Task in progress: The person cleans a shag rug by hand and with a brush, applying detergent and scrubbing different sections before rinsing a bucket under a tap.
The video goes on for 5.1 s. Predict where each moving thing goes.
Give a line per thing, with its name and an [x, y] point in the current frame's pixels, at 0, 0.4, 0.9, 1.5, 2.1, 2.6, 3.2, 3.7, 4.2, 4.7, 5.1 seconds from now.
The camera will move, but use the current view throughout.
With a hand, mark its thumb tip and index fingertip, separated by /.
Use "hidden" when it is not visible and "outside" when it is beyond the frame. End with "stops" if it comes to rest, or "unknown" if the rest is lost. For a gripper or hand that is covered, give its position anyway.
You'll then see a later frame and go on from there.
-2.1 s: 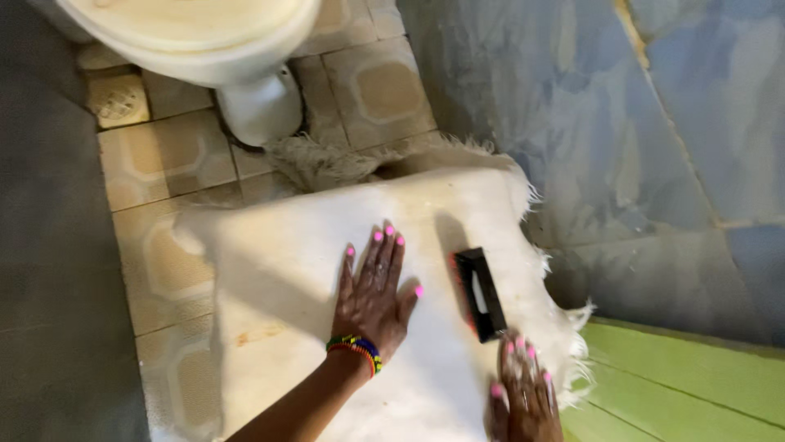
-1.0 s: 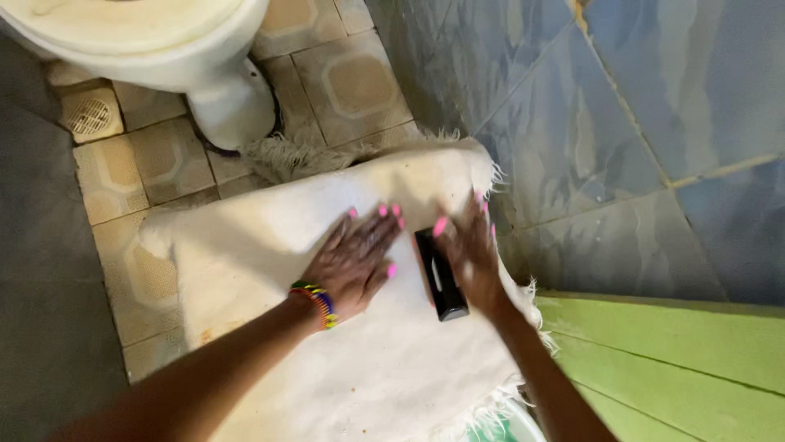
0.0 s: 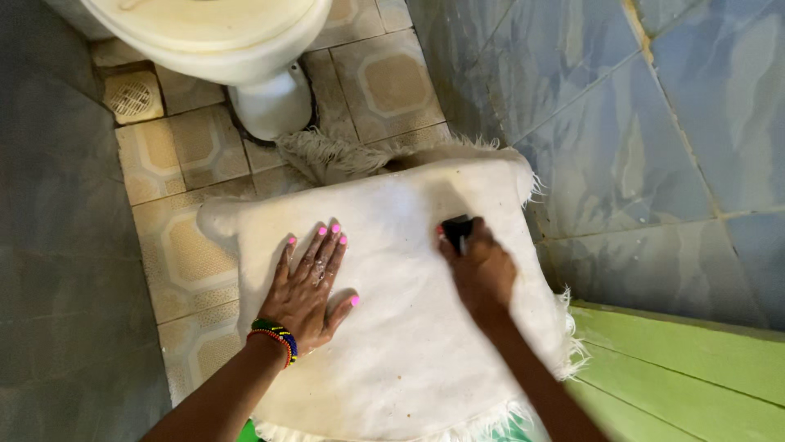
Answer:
black scrub brush with red bristles: [461, 241] [509, 197] [445, 208] [314, 288] [211, 336] [222, 332] [377, 330] [329, 392] [314, 385] [355, 348] [374, 333]
white shag rug: [395, 301] [395, 301] [395, 301] [445, 285] [416, 288] [421, 297] [444, 302] [437, 318] stops
left hand: [352, 297]/[339, 237] [339, 288]/[335, 235] [309, 263]/[291, 223] [261, 285]/[288, 290] [198, 296]/[233, 293] [215, 299]/[244, 295] [284, 331]/[293, 345] [278, 334]/[285, 352] [301, 355]/[307, 354] [300, 362]/[307, 369] [295, 371]/[296, 377]
right hand: [444, 240]/[465, 236] [456, 206]/[480, 195] [429, 217]/[445, 207] [292, 309]/[318, 274] [178, 339]/[221, 305] [204, 339]/[232, 295] [349, 323]/[388, 290] [305, 402]/[323, 341] [298, 384]/[327, 338] [333, 356]/[361, 330] [323, 353]/[363, 317]

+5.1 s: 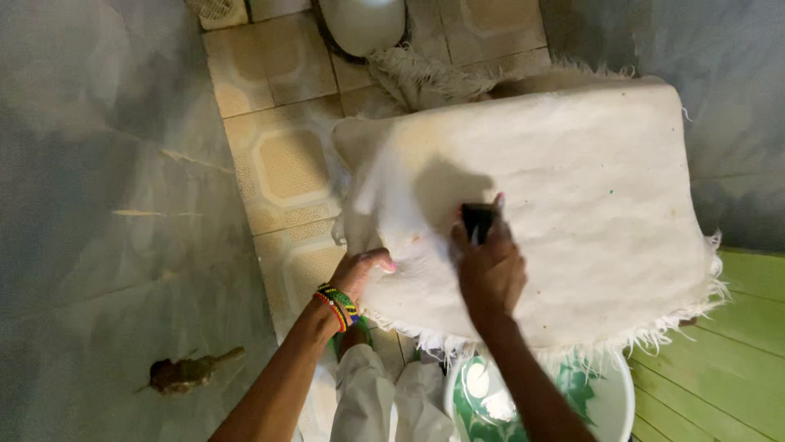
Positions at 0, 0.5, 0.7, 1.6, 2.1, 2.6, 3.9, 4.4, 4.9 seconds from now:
black scrub brush with red bristles: [478, 227] [430, 242] [427, 243] [458, 226] [420, 255] [465, 229] [481, 211] [493, 203] [534, 199]
white shag rug: [527, 215] [520, 211] [515, 218] [521, 215] [518, 221] [524, 215] [511, 208] [519, 197] [515, 189]
left hand: [384, 262]/[383, 267] [374, 261]/[378, 268] [374, 263]/[377, 267] [378, 270]/[378, 273] [377, 272]/[377, 273] [376, 272]/[371, 270] [361, 271]/[355, 270] [360, 269]/[359, 266] [365, 258]/[364, 259]
right hand: [427, 244]/[465, 211] [421, 251]/[447, 228] [414, 253]/[441, 217] [410, 242]/[435, 226] [414, 257]/[436, 223] [431, 236]/[472, 204] [452, 222]/[493, 186] [445, 213]/[498, 178] [498, 191]/[554, 174]

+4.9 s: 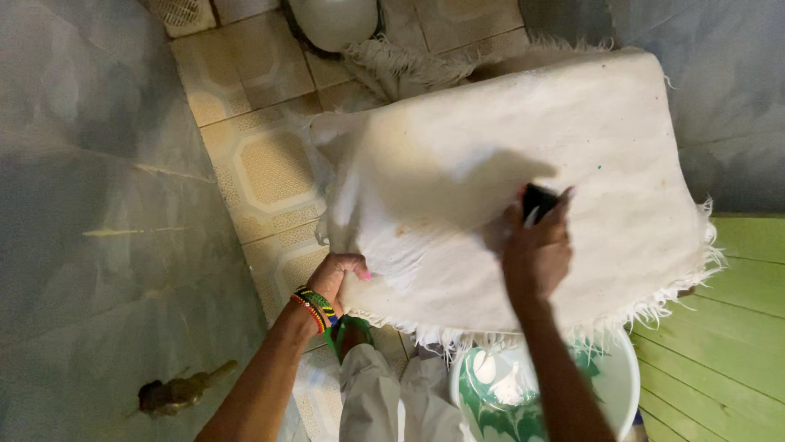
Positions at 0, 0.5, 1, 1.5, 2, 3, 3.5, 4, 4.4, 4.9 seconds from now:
black scrub brush with red bristles: [537, 209] [512, 245] [377, 283] [473, 233] [568, 270] [631, 259] [513, 307] [485, 268] [574, 234] [650, 190]
white shag rug: [518, 196] [487, 194] [480, 172] [469, 159] [460, 162] [482, 164] [509, 178] [519, 184] stops
left hand: [366, 266]/[365, 266] [319, 240]/[324, 232] [339, 265]/[349, 289] [316, 265]/[336, 285] [301, 251]/[321, 280] [311, 242]/[307, 268] [445, 225]/[406, 174] [472, 306]/[424, 197] [481, 300]/[427, 197] [477, 293]/[431, 203]
right hand: [500, 200]/[558, 182] [490, 261]/[513, 207] [376, 295]/[398, 245] [462, 251]/[470, 219] [561, 293]/[538, 253] [615, 255]/[615, 231] [514, 308]/[528, 287] [488, 277]/[507, 248] [549, 235]/[562, 223] [613, 182]/[631, 175]

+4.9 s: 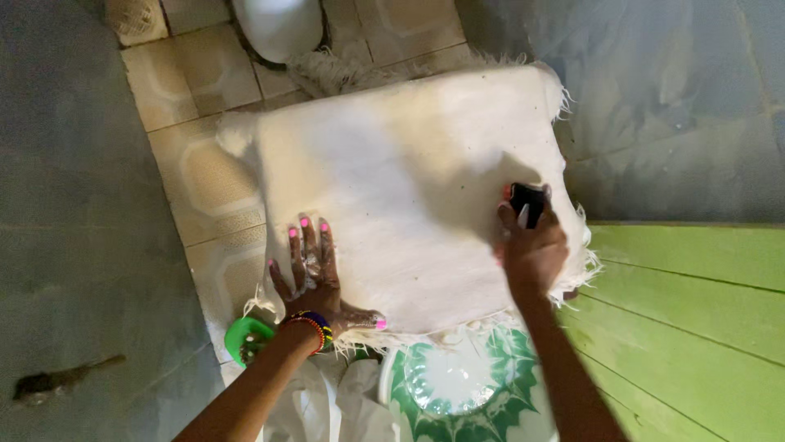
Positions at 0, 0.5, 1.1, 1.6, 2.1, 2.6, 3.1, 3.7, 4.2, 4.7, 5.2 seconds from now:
black scrub brush with red bristles: [525, 211] [515, 181] [500, 164] [241, 249] [277, 210] [265, 174] [273, 168] [268, 191] [344, 327] [226, 239] [395, 351]
white shag rug: [415, 206] [403, 202] [430, 209] [446, 206] [452, 222] [485, 227] [493, 218] [478, 225] [452, 227] [480, 209] [449, 203]
left hand: [376, 312]/[331, 225] [359, 301]/[320, 229] [292, 261]/[270, 241] [239, 214]/[283, 214] [238, 213]/[278, 213] [272, 226]/[299, 242] [298, 235]/[295, 213] [298, 228]/[298, 215] [247, 217]/[273, 230] [322, 274]/[316, 255] [250, 275]/[285, 276]
right hand: [490, 204]/[512, 198] [485, 186]/[503, 173] [473, 180]/[485, 148] [246, 258]/[257, 197] [257, 214]/[301, 178] [248, 191]/[277, 148] [251, 183]/[290, 138] [246, 199]/[286, 159] [340, 338]/[343, 278] [212, 249]/[228, 200] [386, 372]/[367, 319]

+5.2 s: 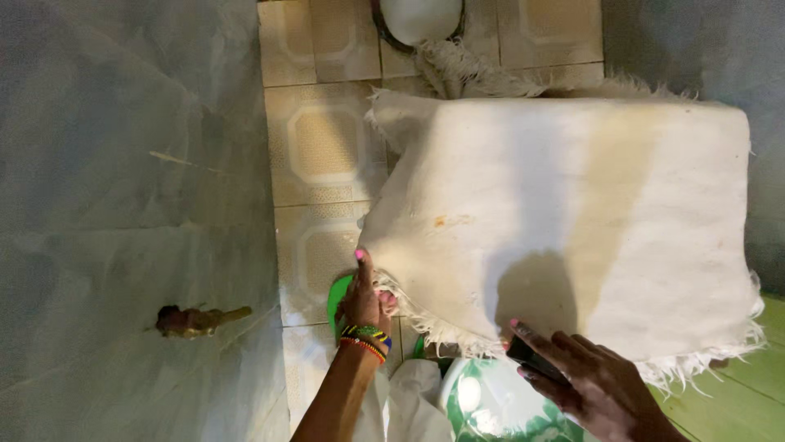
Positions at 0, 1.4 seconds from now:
black scrub brush with red bristles: [536, 361] [509, 249]
white shag rug: [567, 227] [525, 191]
left hand: [356, 258]/[375, 266] [347, 227]/[336, 241]
right hand: [519, 380]/[508, 324] [510, 264]/[508, 222]

